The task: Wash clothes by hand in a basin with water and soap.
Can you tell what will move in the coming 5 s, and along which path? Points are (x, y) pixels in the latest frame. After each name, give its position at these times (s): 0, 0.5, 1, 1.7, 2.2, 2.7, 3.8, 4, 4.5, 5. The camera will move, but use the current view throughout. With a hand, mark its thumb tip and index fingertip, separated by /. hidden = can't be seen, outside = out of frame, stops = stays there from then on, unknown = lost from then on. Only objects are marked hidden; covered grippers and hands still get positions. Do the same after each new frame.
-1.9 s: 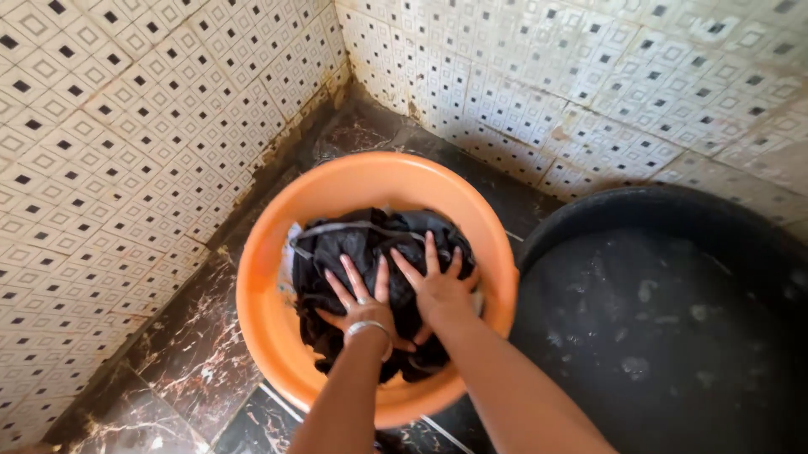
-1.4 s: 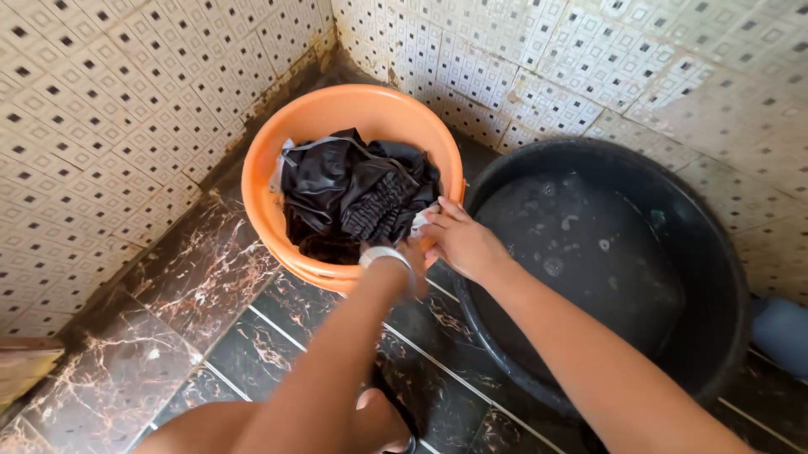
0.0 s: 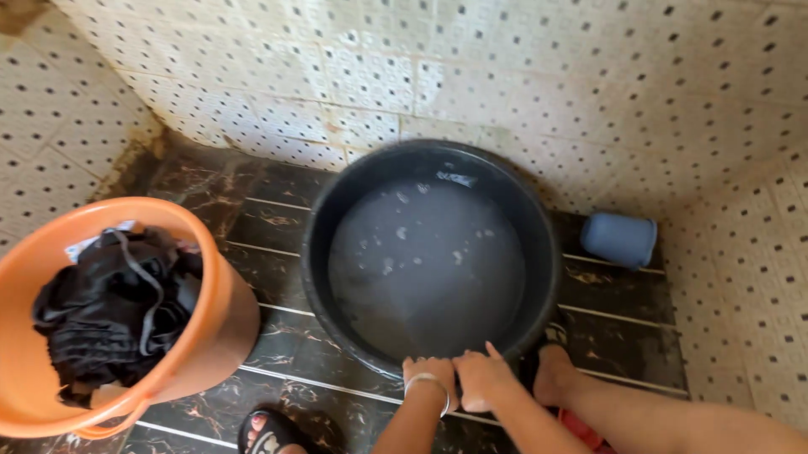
black plastic basin: (431, 259) (444, 273) (428, 297) (424, 321) (417, 310) (412, 311) (406, 304) (403, 303) stops
left hand: (446, 388)/(444, 365) (437, 383)/(439, 386) (430, 416)/(430, 414) (430, 435)/(430, 428) (417, 388)/(423, 381) (427, 403)/(424, 396) (422, 379)/(414, 374) (418, 374)/(412, 368) (406, 365)/(401, 361) (404, 354)/(399, 349)
right hand: (467, 391)/(453, 360) (462, 385)/(456, 385) (470, 427)/(458, 418) (479, 451)/(466, 437) (447, 383)/(440, 377) (446, 383)/(442, 380) (443, 361)/(438, 358) (438, 354)/(434, 353) (426, 347)/(422, 345) (423, 337)/(420, 337)

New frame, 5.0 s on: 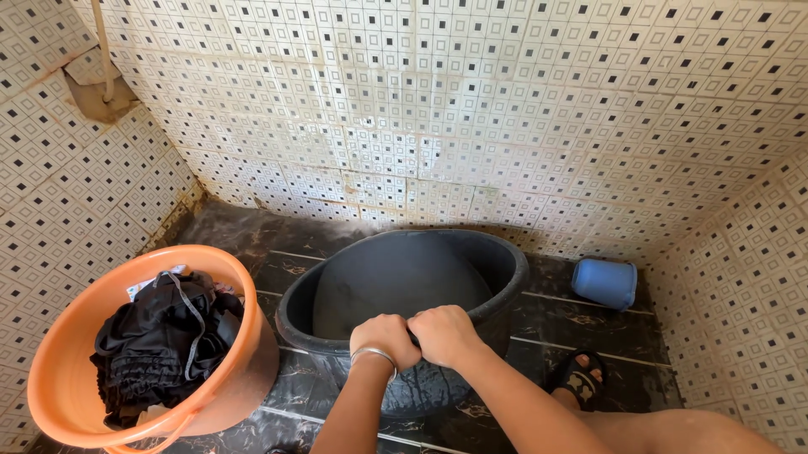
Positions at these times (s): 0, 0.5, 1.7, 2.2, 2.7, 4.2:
left hand: (408, 345)/(404, 344) (405, 339)/(400, 339) (401, 334)/(397, 334) (400, 332)/(395, 332) (397, 331)/(392, 330) (392, 324)/(387, 322)
right hand: (423, 335)/(421, 336) (421, 329)/(419, 329) (417, 323)/(414, 325) (413, 322)/(411, 323) (411, 319)/(409, 321) (406, 313)/(404, 315)

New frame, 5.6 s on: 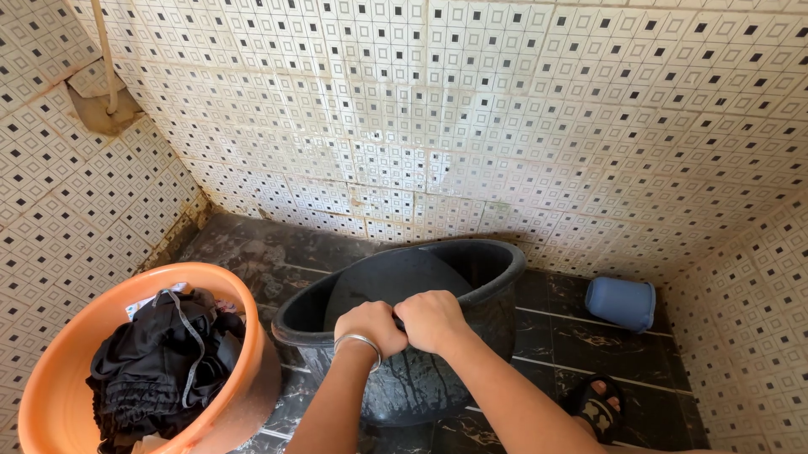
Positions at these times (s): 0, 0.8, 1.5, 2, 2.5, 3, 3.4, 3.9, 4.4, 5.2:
black plastic basin: (400, 327) (401, 328) (399, 325) (399, 323) (400, 322) (401, 321) (402, 317) (400, 308) (403, 318) (402, 326)
left hand: (396, 334)/(391, 331) (395, 333)/(391, 327) (391, 325)/(388, 320) (393, 321)/(389, 316) (393, 319)/(391, 312) (394, 312)/(391, 306) (393, 302)/(392, 297) (391, 286)/(392, 281) (397, 309)/(394, 304) (402, 325)/(398, 322)
right hand: (411, 321)/(408, 324) (408, 319)/(405, 321) (405, 312)/(401, 314) (406, 309)/(403, 311) (407, 306)/(403, 308) (406, 300)/(403, 303) (405, 290)/(402, 294) (402, 275)/(398, 278) (407, 297)/(404, 300) (411, 313)/(410, 316)

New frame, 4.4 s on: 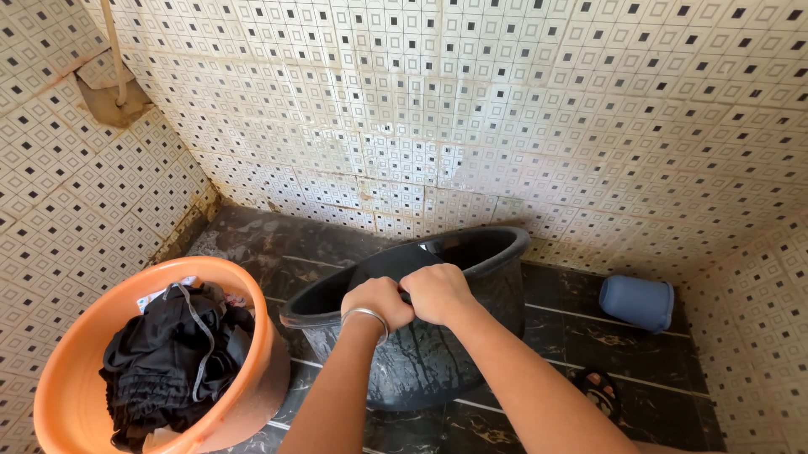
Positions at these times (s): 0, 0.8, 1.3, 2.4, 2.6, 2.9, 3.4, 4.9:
black plastic basin: (409, 317) (407, 326) (407, 326) (409, 331) (415, 339) (426, 354) (436, 420) (405, 333)
left hand: (403, 308)/(400, 302) (408, 324)/(404, 321) (407, 325)/(404, 320) (412, 337)/(409, 333) (420, 357)/(412, 353) (435, 400)/(426, 393) (436, 418)/(429, 404) (403, 272)/(394, 269)
right hand: (413, 296)/(410, 298) (417, 312)/(416, 315) (416, 311)/(415, 315) (421, 323)/(422, 328) (429, 340)/(429, 343) (447, 382)/(445, 383) (457, 399)/(450, 396) (422, 258)/(420, 261)

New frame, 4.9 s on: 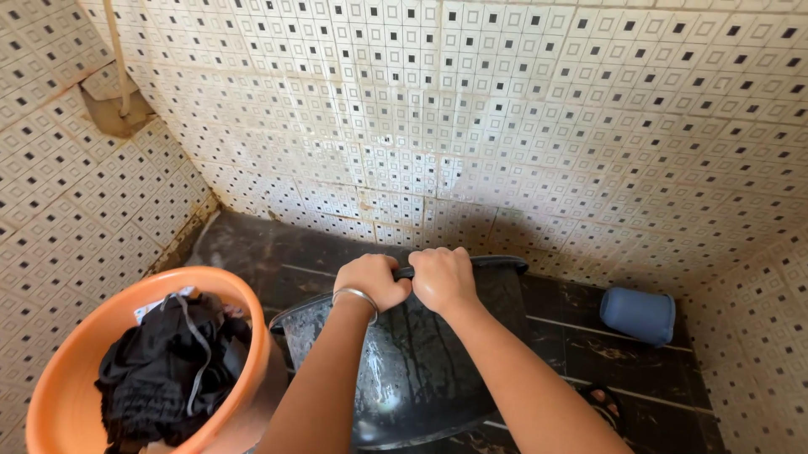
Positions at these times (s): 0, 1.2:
black plastic basin: (404, 347) (421, 378)
left hand: (403, 284)/(394, 281) (422, 323)/(411, 314)
right hand: (422, 270)/(421, 273) (443, 329)/(446, 311)

